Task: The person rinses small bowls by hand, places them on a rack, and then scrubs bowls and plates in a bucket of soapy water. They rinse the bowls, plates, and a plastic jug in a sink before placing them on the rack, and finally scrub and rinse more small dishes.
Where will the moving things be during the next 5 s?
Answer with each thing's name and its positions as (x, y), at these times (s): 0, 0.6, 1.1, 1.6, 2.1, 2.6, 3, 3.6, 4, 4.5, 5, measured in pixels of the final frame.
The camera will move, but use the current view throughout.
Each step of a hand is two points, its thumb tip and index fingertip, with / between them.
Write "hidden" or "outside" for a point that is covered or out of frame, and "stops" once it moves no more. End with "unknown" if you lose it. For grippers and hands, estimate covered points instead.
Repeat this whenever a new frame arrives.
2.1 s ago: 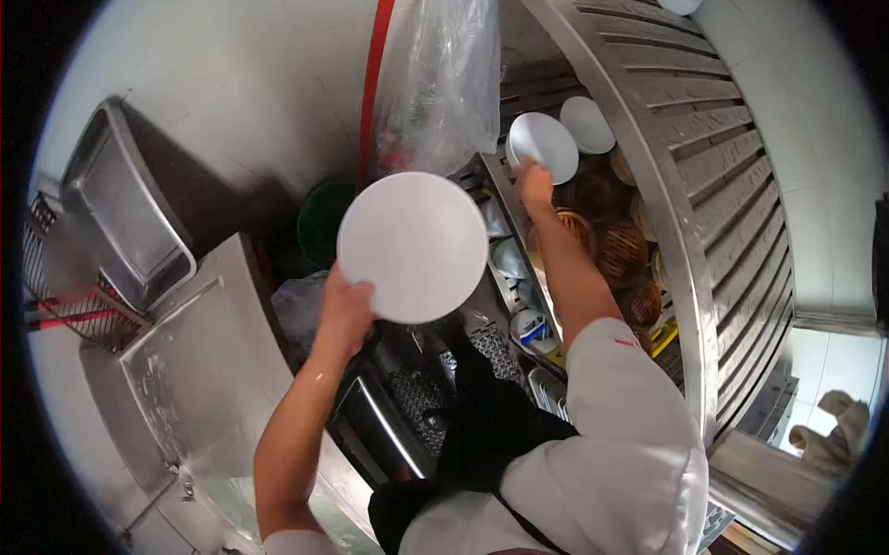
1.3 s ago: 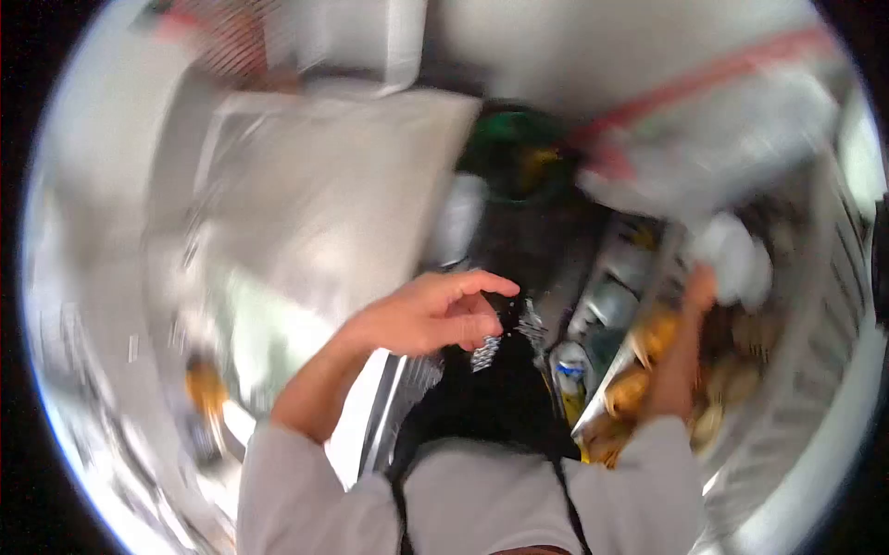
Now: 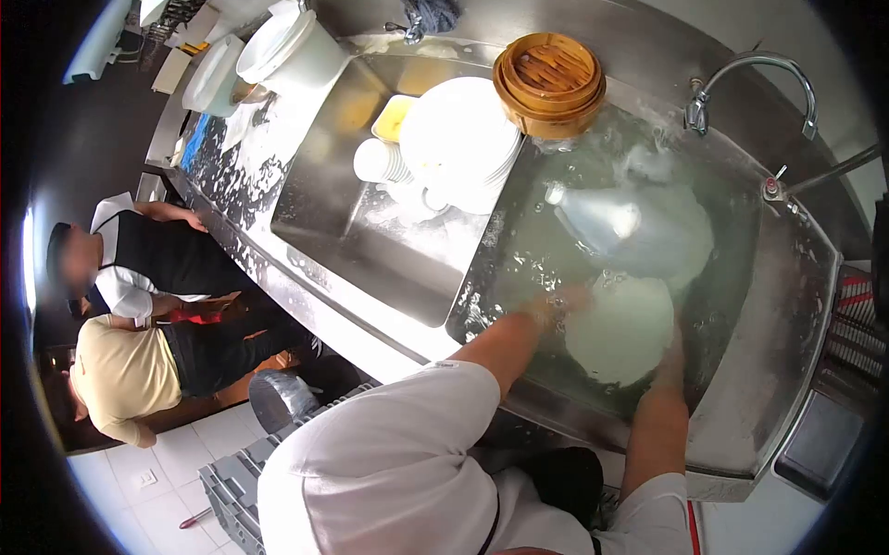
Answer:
large white bowl: (620, 327) (610, 323) (632, 323) (727, 314) (688, 273) (748, 428) hidden outside outside hidden hidden
bluish-white bowl: hidden (642, 355) (656, 356) (752, 328) hidden hidden hidden outside outside hidden hidden
deep white bowl: hidden (659, 374) (666, 375) (745, 362) (682, 308) (686, 431) outside hidden hidden hidden hidden
left hand: (598, 318)/(590, 304) (604, 302)/(604, 315) (612, 318)/(618, 311) (753, 315)/(760, 308) (707, 290)/(707, 288) (761, 427)/(759, 395) unknown
right hand: (655, 320)/(648, 322) (675, 328)/(662, 324) (689, 326)/(693, 308) (800, 352)/(820, 299) (771, 361)/(792, 317) (746, 495)/(772, 475) unknown

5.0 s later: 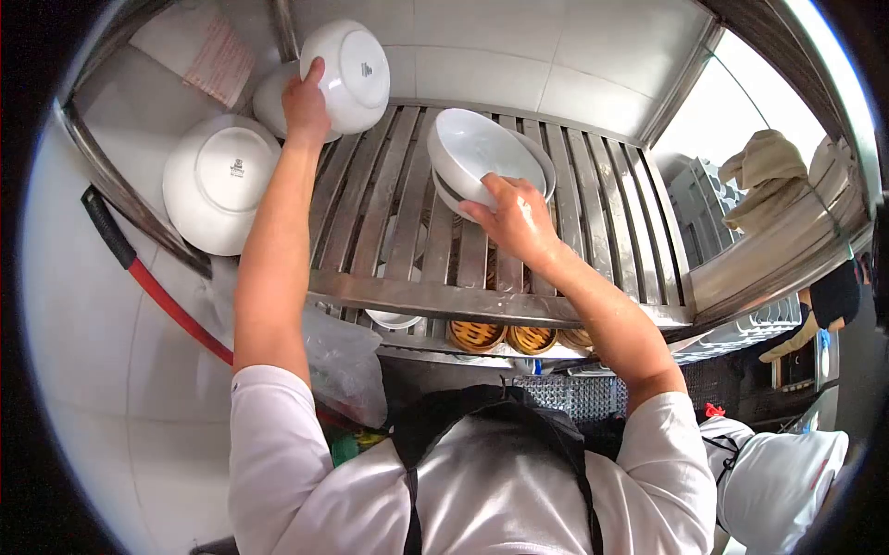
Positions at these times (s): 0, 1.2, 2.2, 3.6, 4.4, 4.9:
large white bowl: (347, 76) (306, 92) (306, 92) hidden hidden hidden
bluish-white bowl: (481, 157) (370, 92) (375, 86) hidden hidden hidden
deep white bowl: (528, 169) (528, 169) (530, 105) hidden hidden hidden
left hand: (316, 59)/(314, 65) (382, 84)/(356, 79) (472, 164)/(455, 144) unknown
right hand: (466, 206)/(492, 197) (453, 209)/(479, 201) (494, 150)/(493, 119) unknown

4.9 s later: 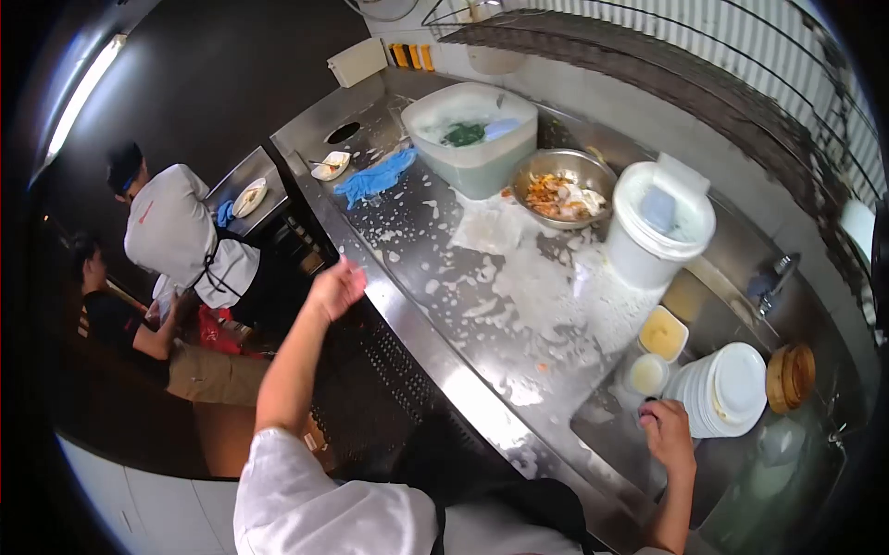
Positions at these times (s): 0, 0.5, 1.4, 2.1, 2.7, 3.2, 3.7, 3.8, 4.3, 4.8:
small square white dish: (331, 165) (331, 166) (480, 265) (684, 364) (662, 327) stops
metal spoon: (324, 164) (327, 163) (468, 286) (680, 366) (727, 344) (671, 370) (653, 373) (543, 337) (596, 348) (651, 357)
left hand: (345, 254)/(358, 263) (327, 173)/(334, 177) (458, 264)/(465, 258) (660, 364)/(665, 366) (662, 332)/(667, 335) (668, 346)/(673, 350) (663, 350)/(667, 349) (658, 349)/(661, 350) (585, 336)/(578, 317) (689, 342)/(688, 350)
right hand: (645, 420)/(649, 414) (506, 325)/(531, 340) (769, 312)/(778, 316) (689, 336)/(700, 323) (741, 344)/(746, 344) (695, 368)/(693, 364) (685, 373)/(685, 366) (732, 351)/(727, 346) (696, 345)/(685, 344) (771, 304)/(767, 310)

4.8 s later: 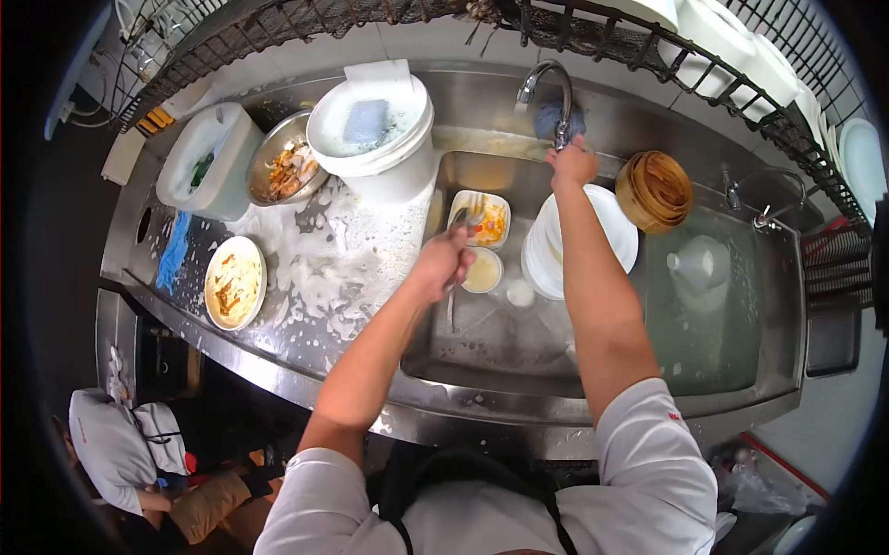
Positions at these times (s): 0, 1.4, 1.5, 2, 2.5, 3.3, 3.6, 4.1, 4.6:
metal spoon: (454, 261) (204, 161) (204, 167) hidden hidden hidden hidden hidden hidden
large sauce-stained bowl: (235, 282) (235, 282) (235, 282) (219, 278) (218, 146) (190, 170) (239, 240) (240, 324) (521, 339)
left hand: (464, 234)/(472, 241) (186, 158)/(193, 156) (180, 155)/(182, 157) (194, 281)/(205, 278) (192, 146)/(200, 138) (153, 188)/(156, 177) (190, 267)/(194, 255) (204, 361)/(197, 347) (480, 348)/(481, 331)
right hand: (571, 134)/(574, 141) (328, 286)/(336, 279) (271, 296)/(284, 284) (222, 252)/(226, 241) (217, 192)/(217, 181) (277, 224)/(280, 210) (276, 296)/(272, 279) (319, 254)/(320, 235) (710, 319)/(689, 305)

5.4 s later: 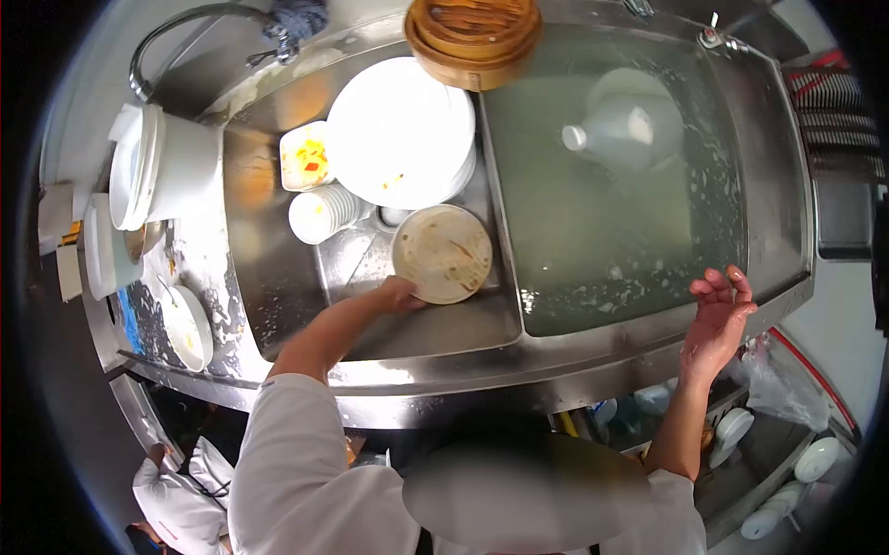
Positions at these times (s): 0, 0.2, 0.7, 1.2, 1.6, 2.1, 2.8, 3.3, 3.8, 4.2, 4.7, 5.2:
white bowl with green food specks: (186, 327) (186, 327) (186, 327) (188, 331) (188, 330) (200, 322) (261, 166) (245, 193) (323, 273) (430, 267) (451, 256) (441, 256)
large metal serving spoon: (180, 321) (180, 321) (180, 321) (104, 288) (82, 293) hidden hidden hidden hidden hidden hidden hidden
cut plastic jug: (625, 133) (625, 133) (625, 133) (625, 133) (625, 133) (625, 133) (625, 133) (625, 133) (625, 133) (625, 133) (660, 144) (646, 142)
left hand: (417, 294)/(424, 288) (422, 288)/(415, 292) (161, 355)/(155, 359) (184, 355)/(183, 343) (184, 357)/(184, 345) (191, 360)/(185, 330) (236, 209)/(248, 195) (220, 239)/(223, 216) (282, 292)/(285, 268) (392, 274)/(393, 256) (414, 272)/(413, 264) (441, 267)/(432, 255)
right hand: (755, 312)/(729, 269) (726, 328)/(682, 270) (167, 355)/(161, 355) (109, 290)/(114, 290) (77, 292)/(84, 290) (254, 46)/(274, 21) (247, 145)/(259, 112) (277, 61)/(290, 58) (215, 121)/(231, 98) (402, 138)/(426, 111) (596, 131)/(588, 112) (679, 186)/(684, 176)

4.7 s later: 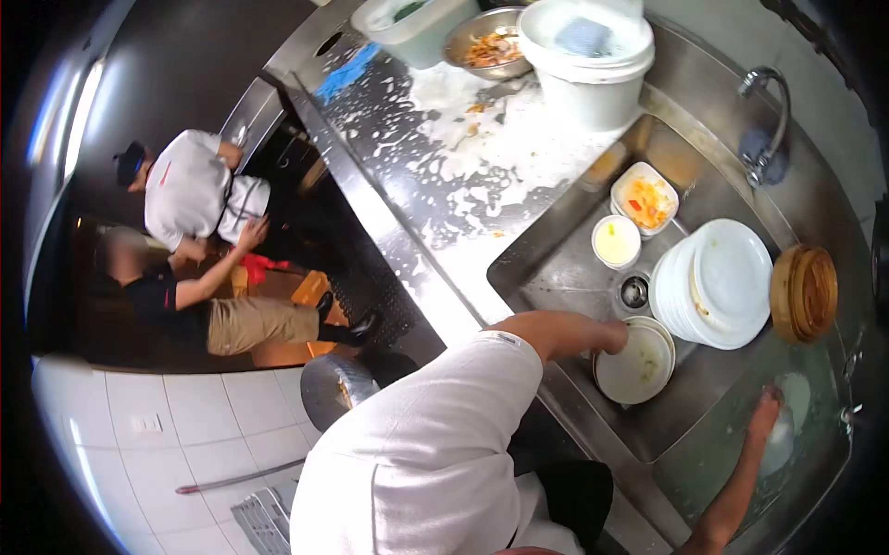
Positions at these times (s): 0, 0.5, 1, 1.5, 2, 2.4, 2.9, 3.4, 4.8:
cut plastic jug: (778, 441) (772, 431) (744, 489) (686, 503) (768, 347) stops
wet paper scrap: (510, 122) (510, 122) (510, 122) (510, 122) (510, 122) (547, 139) (520, 117) (502, 41) (502, 41)
thin white cloth: (444, 94) (444, 94) (444, 94) (444, 94) (444, 94) (444, 94) (444, 94) (444, 94) (612, 234)
left hand: (610, 344)/(612, 338) (644, 372)/(641, 356) (707, 377)/(707, 379) (661, 369)/(664, 372) (506, 168)/(475, 122) (532, 141)/(543, 117) (474, 84)/(477, 60) (462, 93)/(453, 73) (610, 230)/(595, 219)
right hand: (765, 398)/(773, 384) (754, 471)/(760, 469) (739, 530)/(728, 541) (711, 544)/outside (757, 417)/(775, 422) (607, 183)/(611, 172) (473, 61)/(475, 46) (716, 133)/(727, 128) (635, 241)/(639, 236)

